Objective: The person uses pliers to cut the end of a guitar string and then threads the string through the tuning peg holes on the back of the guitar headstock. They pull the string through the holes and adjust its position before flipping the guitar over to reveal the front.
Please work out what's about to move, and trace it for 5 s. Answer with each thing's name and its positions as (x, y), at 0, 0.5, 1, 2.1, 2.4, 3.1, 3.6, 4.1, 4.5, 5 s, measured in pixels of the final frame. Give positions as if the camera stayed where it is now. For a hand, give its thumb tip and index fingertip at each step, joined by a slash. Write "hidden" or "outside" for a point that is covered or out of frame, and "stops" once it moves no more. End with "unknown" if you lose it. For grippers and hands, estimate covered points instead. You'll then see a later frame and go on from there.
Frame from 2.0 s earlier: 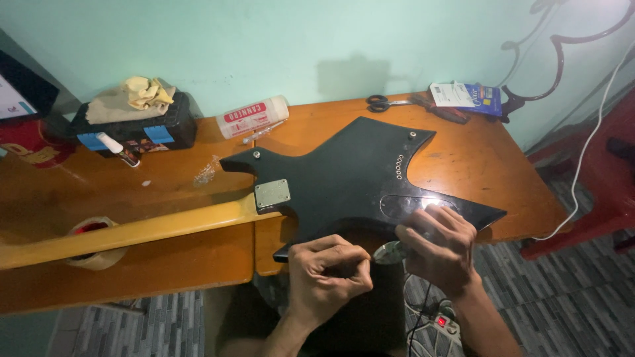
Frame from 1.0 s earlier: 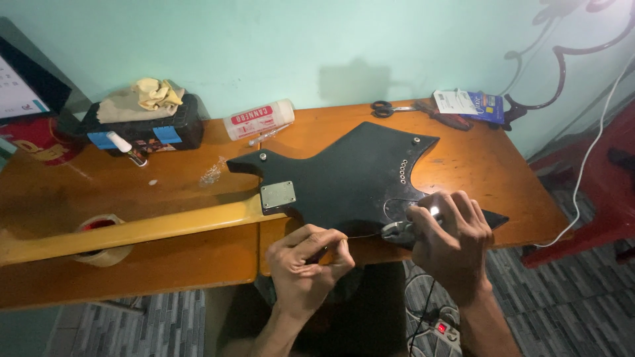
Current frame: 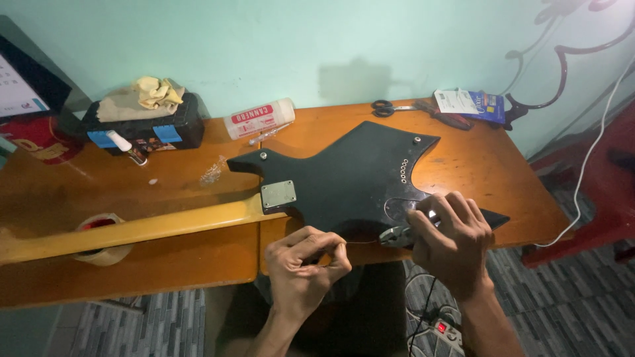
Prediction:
small metal pliers: (402, 236) (400, 240) (399, 242) (395, 245) (400, 242) (399, 256) (417, 247) (406, 220) (391, 240) (386, 239)
thin guitar string: (363, 242) (363, 245) (377, 246) (373, 249) (373, 248) (368, 240) (364, 237) (348, 231) (353, 235) (352, 239)
left hand: (343, 247)/(345, 249) (349, 249)/(349, 250) (369, 253)/(372, 245) (365, 253)/(368, 248) (361, 251)/(364, 246) (363, 248)/(365, 240) (347, 243)/(346, 235) (334, 234)/(328, 236) (336, 236)/(333, 239) (340, 242)/(341, 243)
right hand: (418, 207)/(414, 220) (423, 216)/(411, 222) (428, 222)/(413, 229) (400, 222)/(409, 230) (407, 214)/(407, 225) (371, 245)/(375, 248) (383, 236)/(387, 240) (412, 238)/(395, 214) (408, 225)/(407, 228) (416, 221)/(401, 230)

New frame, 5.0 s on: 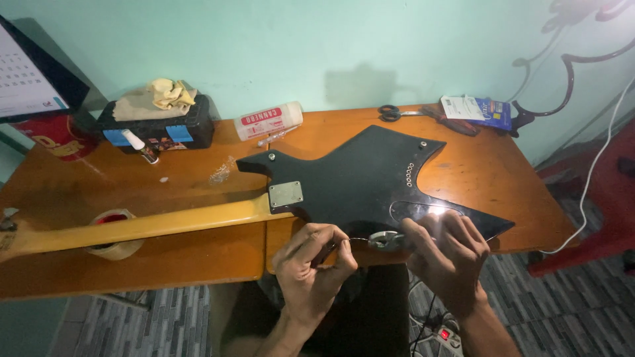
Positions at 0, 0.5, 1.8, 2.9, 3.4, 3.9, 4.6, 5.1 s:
small metal pliers: (393, 240) (395, 242) (396, 248) (401, 259) (404, 245) (398, 251) (399, 253) (402, 256)
thin guitar string: (359, 239) (362, 239) (368, 250) (374, 264) (378, 258) (368, 254) (370, 254) (374, 259)
left hand: (348, 241)/(349, 242) (347, 244)/(352, 253) (360, 256)/(368, 265) (370, 266)/(373, 275) (365, 260)/(367, 270) (361, 254)/(364, 264) (364, 255)/(365, 265) (369, 263)/(374, 263)
right hand: (423, 223)/(408, 232) (425, 241)/(406, 234) (403, 229)/(414, 232) (425, 228)/(414, 237) (432, 221)/(422, 231) (425, 235)/(416, 239) (411, 229)/(420, 245) (416, 226)/(425, 247)

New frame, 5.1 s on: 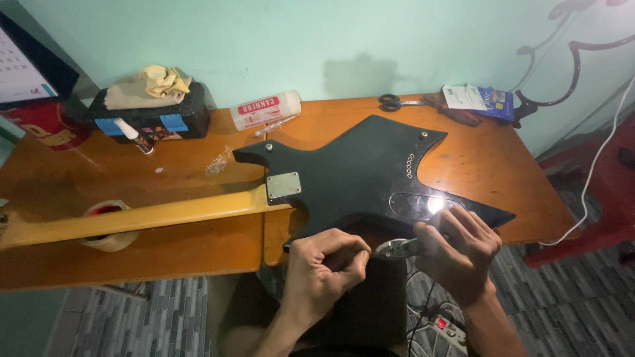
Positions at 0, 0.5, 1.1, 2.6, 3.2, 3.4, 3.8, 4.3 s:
small metal pliers: (400, 249) (399, 235) (405, 250) (404, 247) (410, 247) (401, 248) (400, 253) (404, 261)
thin guitar string: (372, 252) (370, 245) (375, 242) (377, 249) (377, 248) (373, 252) (375, 257) (379, 267)
left hand: (366, 256)/(372, 257) (354, 249)/(357, 251) (362, 244)/(359, 249) (371, 252)/(369, 257) (367, 256)/(368, 264) (369, 257)/(370, 265) (371, 262)/(372, 270) (374, 274)/(378, 277)
right hand: (415, 219)/(424, 239) (432, 218)/(420, 226) (437, 219)/(430, 240) (437, 215)/(428, 241) (440, 216)/(431, 235) (431, 218)/(422, 235) (419, 226)/(415, 235) (430, 220)/(435, 245)

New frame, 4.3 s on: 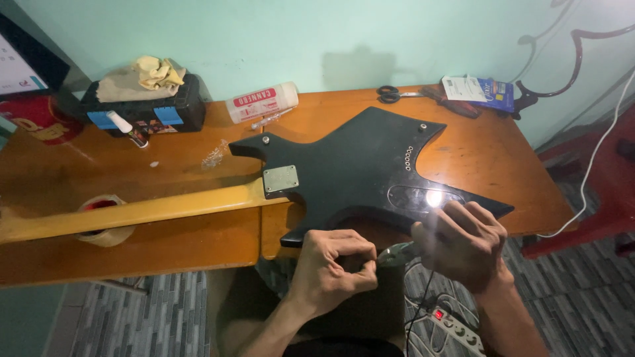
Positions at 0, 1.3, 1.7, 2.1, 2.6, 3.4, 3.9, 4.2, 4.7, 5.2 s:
small metal pliers: (402, 254) (401, 240) (406, 246) (405, 248) (403, 250) (440, 229) (415, 231) (424, 223) (379, 132) (340, 125)
thin guitar string: (377, 260) (376, 239) (380, 247) (379, 250) (378, 254) (366, 232) (364, 232) (360, 230) (300, 198) (283, 166)
left hand: (372, 267)/(376, 271) (371, 240)/(369, 237) (378, 250)/(376, 245) (372, 253)/(372, 249) (372, 256)/(371, 254) (354, 237)/(345, 242) (349, 239)/(342, 243) (344, 235)/(343, 240) (283, 201)/(282, 215) (274, 177)/(275, 179)
right hand: (429, 213)/(433, 238) (424, 218)/(423, 226) (439, 218)/(430, 238) (436, 218)/(428, 237) (431, 221)/(421, 231) (452, 215)/(447, 219) (436, 206)/(436, 222) (423, 240)/(409, 228) (380, 143)/(375, 131) (343, 126)/(339, 117)

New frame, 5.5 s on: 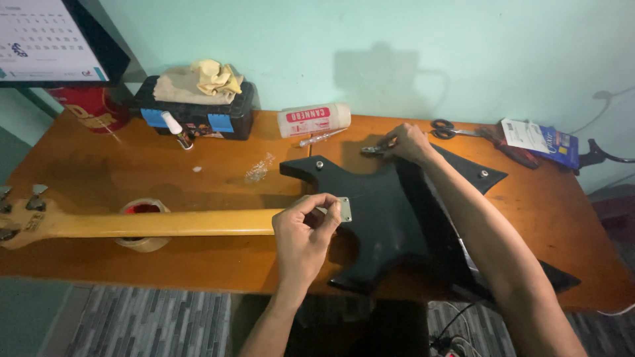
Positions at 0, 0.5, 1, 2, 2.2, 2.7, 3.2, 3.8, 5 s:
thin guitar string: (351, 197) (385, 211) (449, 224) (437, 204) (437, 203) (437, 209) (435, 211) (434, 222) (428, 207)
left hand: (342, 204)/(342, 204) (376, 211)/(378, 210) (423, 260)/(420, 255) (405, 235)/(400, 231) (404, 231)/(402, 233) (403, 234)/(402, 237) (403, 236)/(403, 238) (402, 244)/(399, 240) (386, 234)/(384, 228)
right hand: (382, 153)/(381, 142) (403, 230)/(399, 215) (486, 206)/(479, 210) (492, 207)/(495, 199) (485, 204)/(490, 195) (482, 208)/(486, 199) (482, 209)/(482, 201) (483, 208)/(487, 209) (479, 208)/(485, 206)

